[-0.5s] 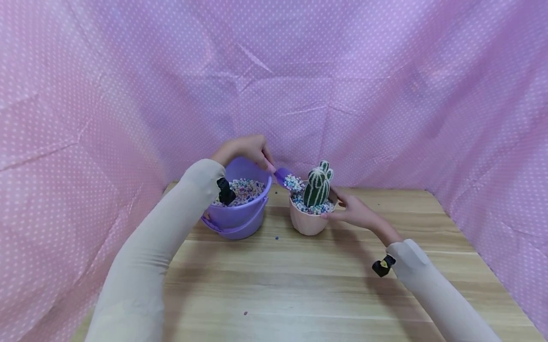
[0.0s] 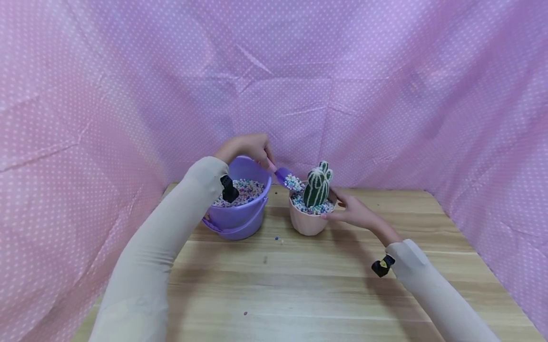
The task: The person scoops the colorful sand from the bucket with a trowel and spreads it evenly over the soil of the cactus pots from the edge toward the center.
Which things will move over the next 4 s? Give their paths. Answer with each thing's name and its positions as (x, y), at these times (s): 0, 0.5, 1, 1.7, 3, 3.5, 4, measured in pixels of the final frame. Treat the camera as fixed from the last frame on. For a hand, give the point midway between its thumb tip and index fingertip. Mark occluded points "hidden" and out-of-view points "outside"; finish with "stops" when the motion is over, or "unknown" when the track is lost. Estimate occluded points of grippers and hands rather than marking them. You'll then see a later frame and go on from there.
purple trowel with pink handle: (286, 178) (287, 176) (289, 177) (292, 174) (295, 168) (277, 155) (238, 157)
left hand: (271, 169) (273, 168) (275, 168) (280, 166) (284, 160) (260, 149) (217, 154)

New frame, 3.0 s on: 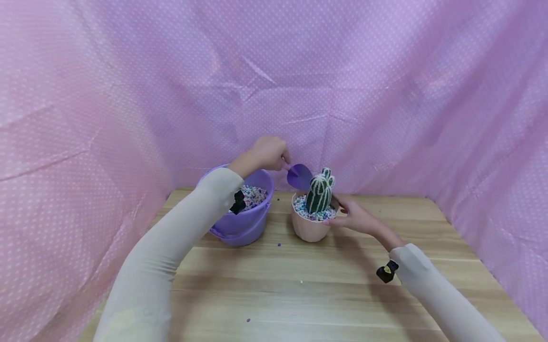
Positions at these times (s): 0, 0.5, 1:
purple trowel with pink handle: (298, 175) (280, 162) (242, 163)
left hand: (286, 166) (263, 156) (222, 161)

